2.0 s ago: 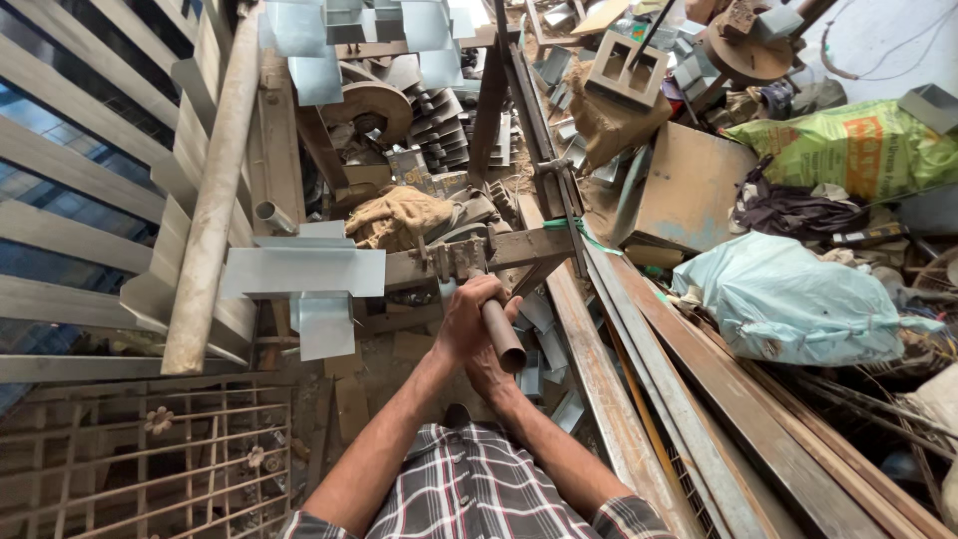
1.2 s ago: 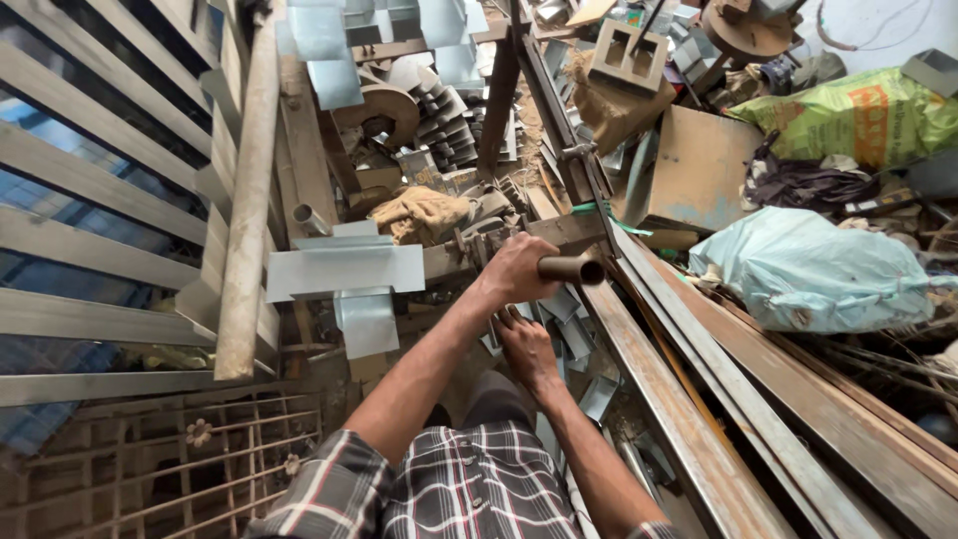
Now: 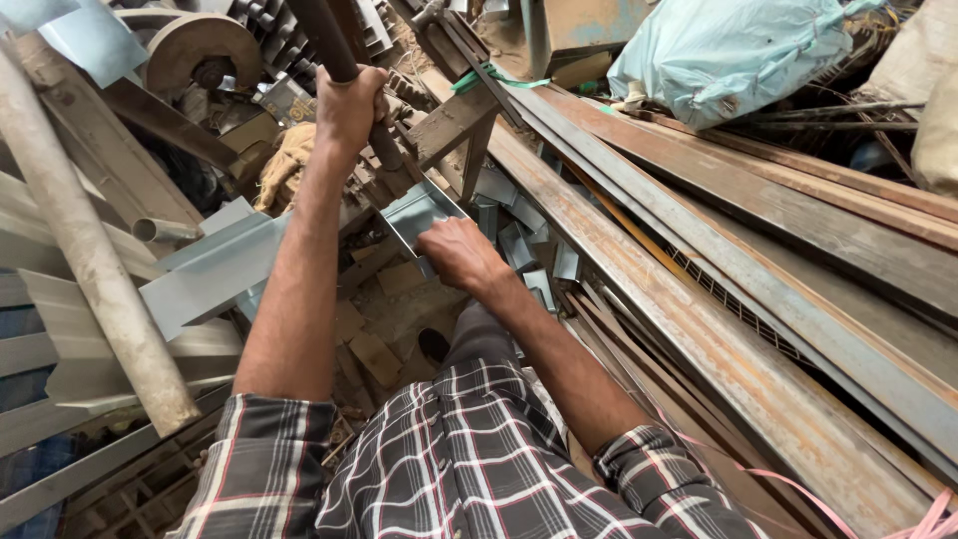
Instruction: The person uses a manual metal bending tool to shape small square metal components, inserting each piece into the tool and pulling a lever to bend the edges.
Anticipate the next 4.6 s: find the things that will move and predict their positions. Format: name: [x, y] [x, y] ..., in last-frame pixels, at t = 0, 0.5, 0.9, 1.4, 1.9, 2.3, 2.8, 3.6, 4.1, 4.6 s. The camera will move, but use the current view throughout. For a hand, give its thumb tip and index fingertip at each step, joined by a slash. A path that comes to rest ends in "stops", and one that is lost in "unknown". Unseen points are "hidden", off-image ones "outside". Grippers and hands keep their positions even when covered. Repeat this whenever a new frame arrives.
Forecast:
rusty pipe lever of the bending tool: [347, 82] [337, 72] [330, 65] [457, 251] [457, 249] [481, 232] stops
folded galvanized sheet metal piece: [424, 222] [417, 269] [537, 314] [537, 306] [537, 306] [537, 306] hidden hidden hidden hidden
galvanized sheet metal channel: [214, 277] [214, 277] [214, 277] [214, 277] [214, 277] [214, 277] [218, 275] [328, 275] [405, 315] [488, 323]
left hand: [380, 71]/[382, 95] [376, 65]/[377, 89] [390, 84]/[391, 108] [481, 220]/[461, 228] [473, 218]/[462, 211] [396, 300]/[365, 240] [245, 298]/[200, 213] [380, 306]/[297, 290] [365, 316]/[339, 280] [489, 267]/[494, 238]
right hand: [443, 256]/[426, 252] [458, 308]/[448, 292] [519, 353]/[532, 319] [551, 409]/[560, 392] [552, 275]/[570, 252] [506, 324]/[512, 315] [510, 342]/[508, 336] [370, 369]/[350, 296] [454, 301]/[427, 267] [491, 309]/[486, 279]

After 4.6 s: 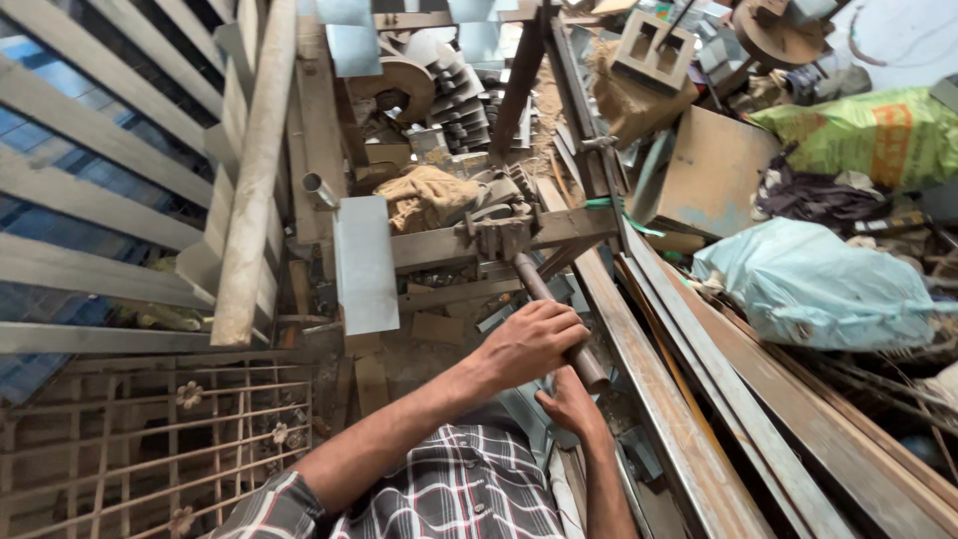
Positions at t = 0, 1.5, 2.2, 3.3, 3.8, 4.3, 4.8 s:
rusty pipe lever of the bending tool: [558, 320] [508, 106] [507, 104] [519, 131] [537, 166] [544, 153] [554, 225]
galvanized sheet metal channel: [527, 401] [558, 316] [525, 300] [512, 297] [510, 311] stops
left hand: [569, 351]/[588, 329] [544, 73]/[500, 40] [532, 61]/[505, 37] [557, 104]/[538, 78] [567, 170]/[547, 144] [562, 186]/[549, 160] [561, 258]/[546, 239]
right hand: [534, 391]/[540, 363] [573, 305]/[570, 289] [538, 276]/[533, 269] [536, 287]/[533, 276] [599, 192]/[593, 173] [587, 70]/[543, 108] [592, 221]/[572, 256]

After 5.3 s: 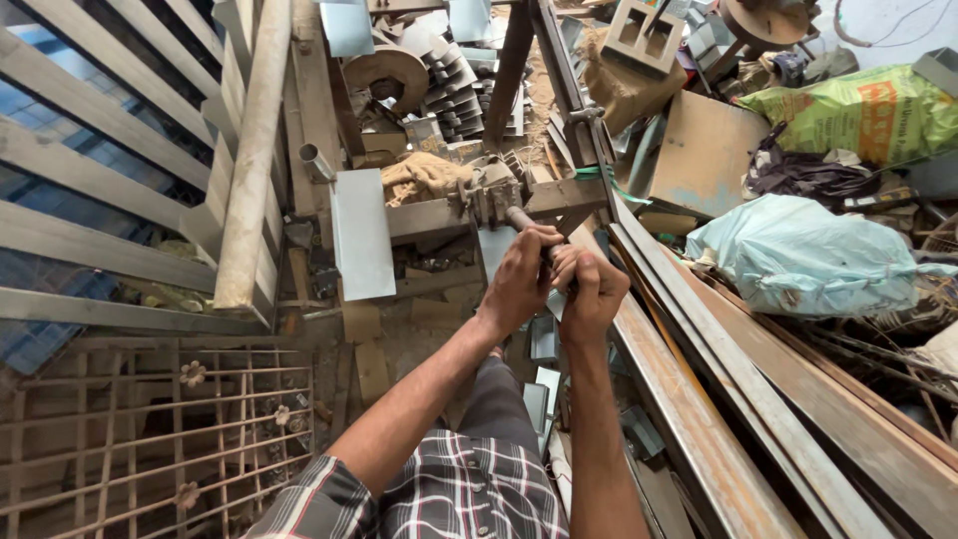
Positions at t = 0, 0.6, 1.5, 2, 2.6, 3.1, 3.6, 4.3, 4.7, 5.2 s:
rusty pipe lever of the bending tool: [551, 252] [549, 243] [549, 232] [554, 227] [555, 223] [555, 230] [560, 217] [538, 126] [510, 52] [522, 35]
galvanized sheet metal channel: [504, 258] [504, 258] [503, 256] [507, 254] [502, 255] [504, 258] [508, 259] [516, 256] [505, 241] [494, 222]
left hand: [546, 266]/[551, 240] [557, 255]/[553, 229] [578, 225]/[557, 228] [580, 217]/[562, 221] [579, 214]/[563, 215] [580, 218]/[562, 224] [589, 211]/[570, 217] [570, 113]/[551, 111] [534, 33]/[529, 43] [539, 11]/[525, 29]
right hand: [587, 251]/[559, 283] [618, 262]/[582, 247] [518, 303]/[520, 306] [521, 305]/[525, 306] [520, 305]/[524, 308] [521, 307]/[521, 315] [516, 301]/[516, 308] [581, 297]/[528, 287] [542, 230]/[510, 235] [529, 203]/[509, 239]

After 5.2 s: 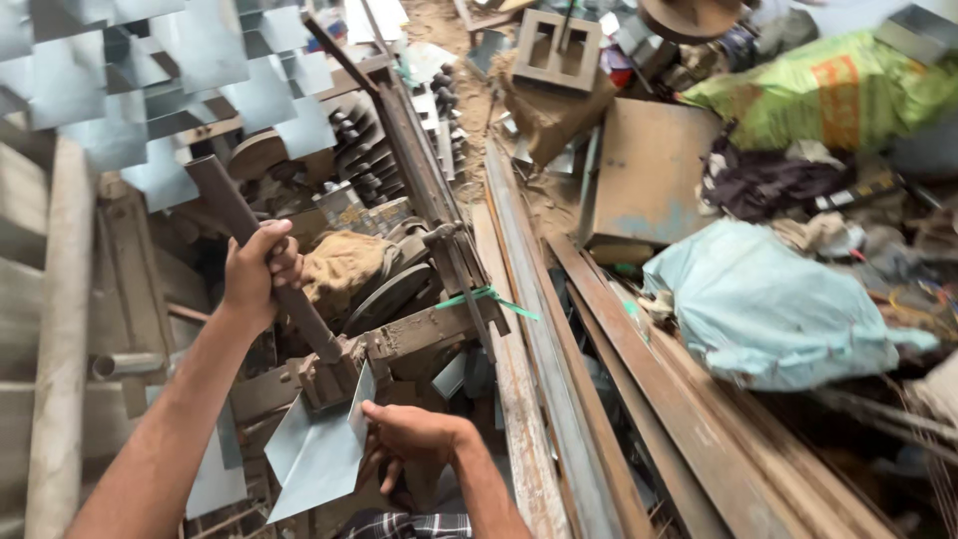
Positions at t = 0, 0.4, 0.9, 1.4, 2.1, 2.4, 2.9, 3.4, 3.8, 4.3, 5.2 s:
rusty pipe lever of the bending tool: [266, 259] [263, 274] [275, 302] [301, 335] [277, 279] [279, 278] [282, 273] [276, 276] [279, 274] [280, 277] [286, 271]
galvanized sheet metal channel: [319, 449] [327, 456] [360, 461] [376, 468] [359, 451] [352, 456] [359, 449] [362, 447] [372, 466] [374, 467] [391, 445]
left hand: [283, 223]/[269, 251] [286, 247]/[275, 274] [304, 277]/[300, 295] [325, 319]/[327, 338] [294, 246]/[301, 262] [295, 242]/[300, 259] [298, 240]/[306, 254] [289, 241]/[296, 259] [293, 240]/[300, 259] [293, 241]/[300, 260] [299, 238]/[307, 256]
right hand: [366, 404]/[353, 451] [366, 397]/[350, 451] [379, 393]/[354, 437] [385, 423]/[362, 437] [326, 478]/[322, 477] [304, 474]/[312, 455] [303, 464]/[318, 442] [309, 453]/[325, 432] [326, 474]/[329, 454] [329, 477]/[334, 450] [354, 456]/[335, 438]

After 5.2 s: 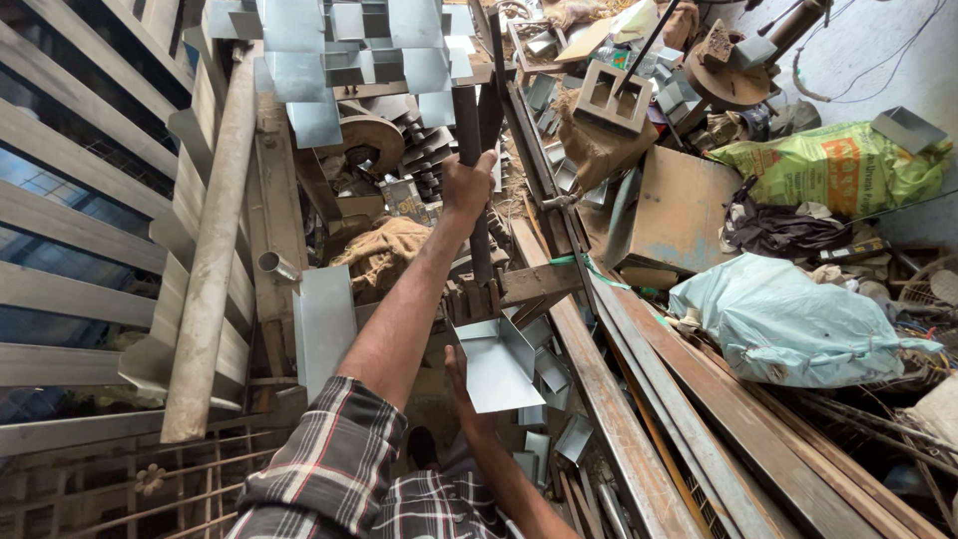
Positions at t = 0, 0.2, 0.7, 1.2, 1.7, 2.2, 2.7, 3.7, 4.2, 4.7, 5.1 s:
galvanized sheet metal channel: [498, 362] [500, 364] [519, 382] [534, 389] [515, 390] [496, 400] [481, 389] [484, 392] [493, 382] [487, 388] [483, 386]
right hand: [461, 370]/[453, 347] [470, 374]/[456, 350] [482, 399]/[479, 378] [536, 412]/[521, 392] [524, 413]/[540, 377] [511, 400]/[517, 369] [502, 389]/[502, 356] [508, 392]/[504, 357] [511, 383]/[516, 355] [512, 390]/[510, 352] [505, 385]/[504, 349]

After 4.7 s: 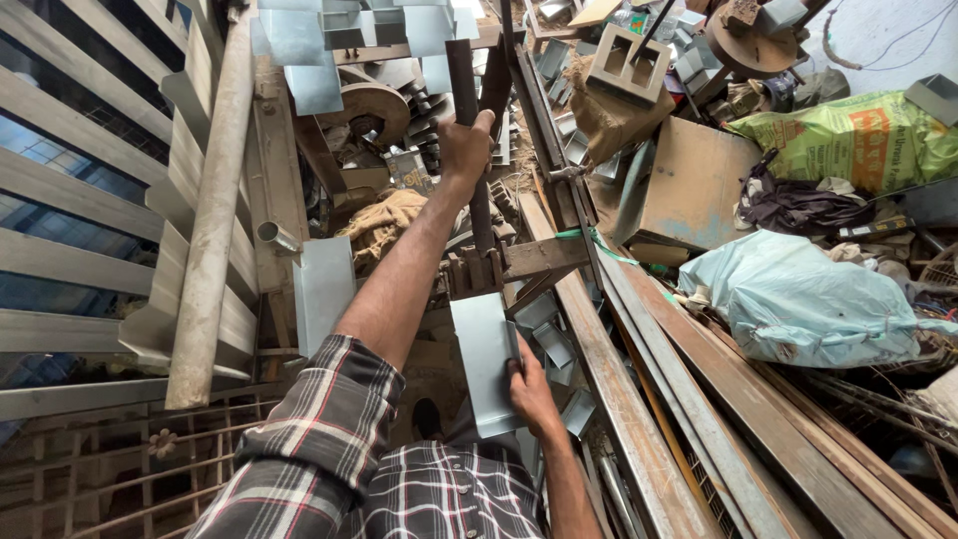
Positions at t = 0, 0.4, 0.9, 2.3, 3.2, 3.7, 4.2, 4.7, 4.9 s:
rusty pipe lever of the bending tool: [472, 144] [472, 143] [473, 147] [467, 146] [464, 145] [466, 146] [472, 158] [487, 215] [488, 220]
left hand: [488, 117]/[491, 134] [487, 115]/[492, 135] [489, 116]/[491, 133] [483, 117]/[485, 128] [482, 117]/[483, 130] [484, 115]/[485, 132] [495, 133]/[495, 154] [519, 207]/[505, 227] [519, 217]/[504, 234]
right hand: [513, 366]/[512, 328] [506, 361]/[506, 325] [507, 358]/[505, 321] [509, 337]/[508, 303] [507, 336]/[508, 303] [504, 339]/[505, 304] [506, 327]/[503, 322] [530, 278]/[522, 291] [545, 173]/[526, 130]

